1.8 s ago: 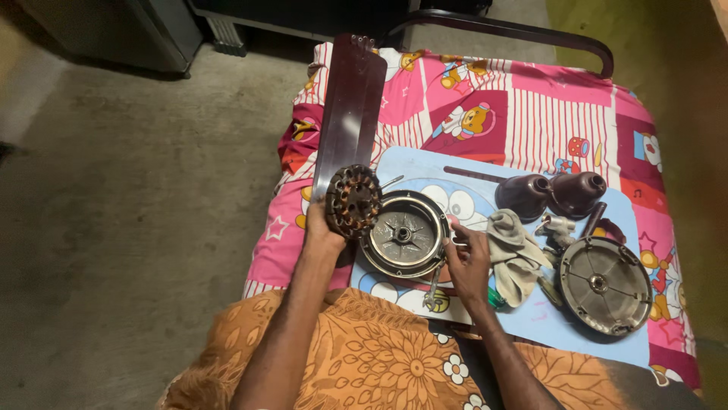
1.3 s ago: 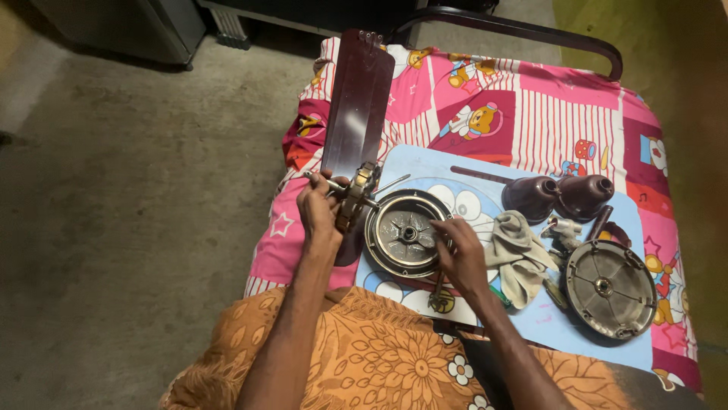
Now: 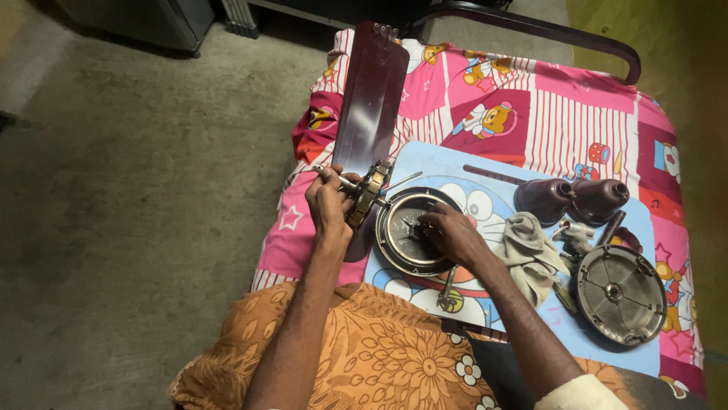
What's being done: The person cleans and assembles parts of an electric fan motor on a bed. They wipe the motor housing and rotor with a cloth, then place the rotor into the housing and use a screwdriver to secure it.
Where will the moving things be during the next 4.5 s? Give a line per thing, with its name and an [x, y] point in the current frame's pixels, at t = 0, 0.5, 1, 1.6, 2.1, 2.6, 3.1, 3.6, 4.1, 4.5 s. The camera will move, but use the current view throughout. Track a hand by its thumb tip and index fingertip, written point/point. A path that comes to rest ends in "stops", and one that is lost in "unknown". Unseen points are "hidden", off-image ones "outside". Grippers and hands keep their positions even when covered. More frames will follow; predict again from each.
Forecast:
fan motor rotor with copper windings and shaft: [367, 195] [367, 194] [368, 194] [368, 196] [399, 202] [440, 231] [436, 230] stops
left hand: [328, 169]/[339, 168] [328, 169]/[339, 168] [329, 168]/[341, 169] [330, 170]/[342, 170] [367, 164]/[381, 171] [444, 211]/[444, 208] [443, 221]/[444, 216] [438, 218]/[442, 212] [435, 218]/[440, 212] [432, 218]/[441, 211]
right hand: [433, 238]/[421, 219] [433, 218]/[433, 210] [423, 236]/[419, 225] [424, 237]/[417, 219] [440, 230]/[438, 205] [476, 223]/[476, 208] stops

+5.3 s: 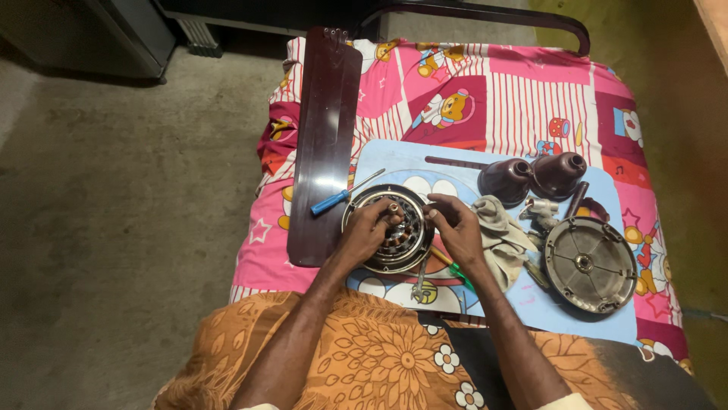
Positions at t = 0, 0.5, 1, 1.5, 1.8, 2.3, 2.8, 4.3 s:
green-handled screwdriver with yellow shaft: [452, 266] [452, 266] [452, 266] [452, 266] [452, 266] [452, 266] hidden [419, 194]
right hand: [431, 212]/[429, 197] [431, 210]/[428, 196] [439, 261]/[441, 245] [401, 241]/[430, 206] [405, 237]/[429, 206] [405, 236]/[428, 205] [430, 248]/[434, 233] [421, 201]/[424, 187]

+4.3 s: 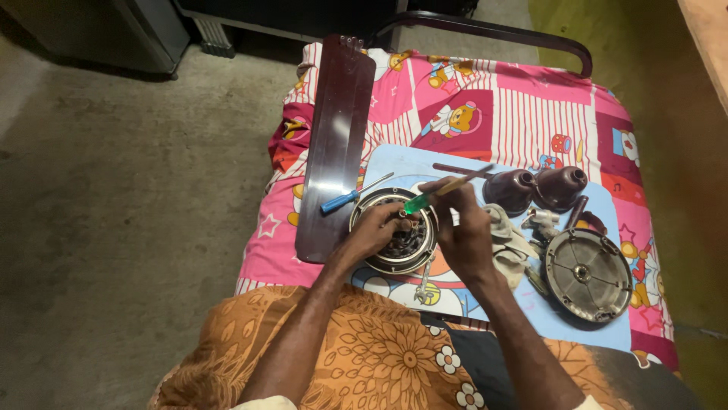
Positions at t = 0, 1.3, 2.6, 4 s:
green-handled screwdriver with yellow shaft: [435, 195] [437, 203] [443, 192] [442, 209]
left hand: [409, 222]/[416, 217] [400, 226]/[410, 211] [407, 227]/[397, 216] [400, 220]/[395, 205]
right hand: [436, 201]/[440, 188] [431, 208]/[432, 197] [429, 196]/[432, 185] [438, 214]/[437, 212]

